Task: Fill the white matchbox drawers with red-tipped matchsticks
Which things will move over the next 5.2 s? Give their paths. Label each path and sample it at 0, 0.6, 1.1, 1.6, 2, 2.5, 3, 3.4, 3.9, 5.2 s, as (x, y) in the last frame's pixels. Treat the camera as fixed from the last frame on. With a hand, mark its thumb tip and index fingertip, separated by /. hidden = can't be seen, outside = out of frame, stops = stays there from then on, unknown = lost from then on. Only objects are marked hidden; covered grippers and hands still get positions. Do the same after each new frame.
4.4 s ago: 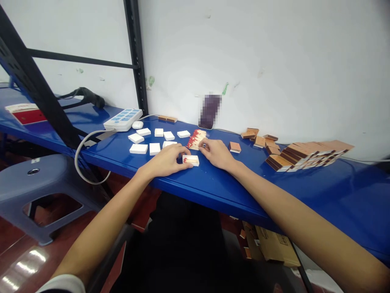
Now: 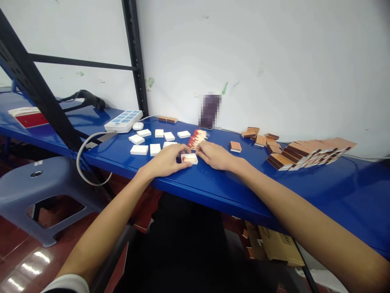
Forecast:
red-tipped matchstick: hidden hidden hidden hidden hidden (201, 152) (198, 152) (199, 155) (190, 156) hidden
left hand: (192, 164)/(192, 153) (190, 164)/(191, 153) (189, 165)/(191, 154) (191, 164)/(192, 152) (191, 165)/(191, 155) (192, 166)/(193, 162) (192, 165)/(193, 161) (192, 166)/(193, 160) (192, 166)/(194, 154) (191, 166)/(191, 162)
right hand: (197, 152)/(199, 155) (200, 154)/(199, 155) (203, 155)/(205, 160) (198, 156)/(199, 161) (200, 151)/(198, 154) (208, 152)/(207, 155) (201, 149)/(202, 153) (205, 156)/(206, 158) (195, 162)/(197, 164) (196, 149)/(196, 153)

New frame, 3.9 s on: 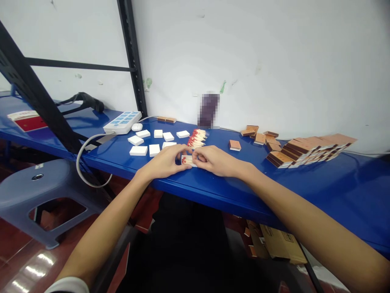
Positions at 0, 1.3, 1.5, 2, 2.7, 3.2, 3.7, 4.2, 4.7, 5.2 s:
left hand: (191, 166)/(193, 154) (191, 166)/(190, 162) (190, 166)/(189, 162) (191, 166)/(185, 160) (191, 165)/(190, 151) (192, 164)/(187, 162) (191, 167)/(191, 158) (191, 161)/(192, 158) (187, 158)/(191, 158) (190, 165)/(194, 160)
right hand: (194, 162)/(196, 164) (196, 149)/(195, 152) (195, 149)/(195, 152) (198, 151)/(200, 155) (195, 154)/(195, 157) (197, 154)/(195, 154) (200, 150)/(198, 152) stops

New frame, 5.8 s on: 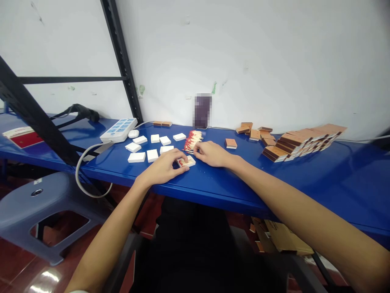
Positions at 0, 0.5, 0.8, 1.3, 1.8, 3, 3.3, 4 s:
left hand: (189, 168)/(187, 164) (186, 165)/(188, 154) (186, 164)/(187, 150) (186, 163)/(188, 158) (187, 164)/(188, 162) (185, 169)/(188, 160) (186, 170)/(189, 160) (187, 166)/(184, 155)

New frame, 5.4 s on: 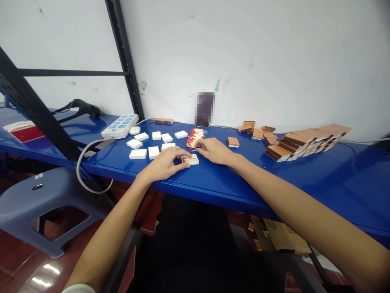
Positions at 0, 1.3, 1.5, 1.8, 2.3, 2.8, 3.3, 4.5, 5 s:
red-tipped matchstick: (194, 150) (190, 153) (188, 156) hidden hidden hidden hidden hidden hidden
red-tipped matchstick: hidden hidden hidden hidden hidden (196, 150) (195, 151) (190, 149) (188, 154)
left hand: (191, 165)/(192, 159) (190, 165)/(186, 153) (190, 165)/(188, 155) (191, 164)/(186, 162) (190, 164)/(184, 163) (190, 164)/(185, 163) (190, 164)/(185, 162) (189, 162)/(185, 151) (187, 161)/(186, 156)
right hand: (199, 149)/(196, 150) (193, 153)/(195, 156) (191, 158)/(192, 162) (197, 149)/(195, 151) (199, 150)/(198, 152) (203, 149)/(203, 150) (199, 149)/(202, 154) (196, 149)/(199, 153) (193, 154)/(195, 158)

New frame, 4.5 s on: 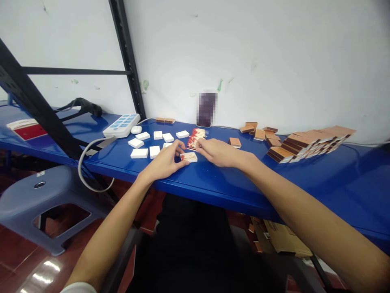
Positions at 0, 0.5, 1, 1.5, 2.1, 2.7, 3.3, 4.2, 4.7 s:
left hand: (190, 162)/(186, 151) (188, 162)/(188, 156) (190, 162)/(183, 162) (190, 162)/(186, 162) (190, 163)/(187, 161) (190, 163)/(189, 148) (190, 163)/(193, 159) (190, 164)/(192, 153) (190, 164)/(191, 154)
right hand: (197, 149)/(200, 153) (194, 154)/(196, 158) (204, 148)/(201, 149) (203, 147)/(203, 150) (203, 148)/(204, 150) (203, 146)/(206, 150) (200, 151)/(197, 151) (199, 150)/(199, 152) (192, 155)/(195, 159)

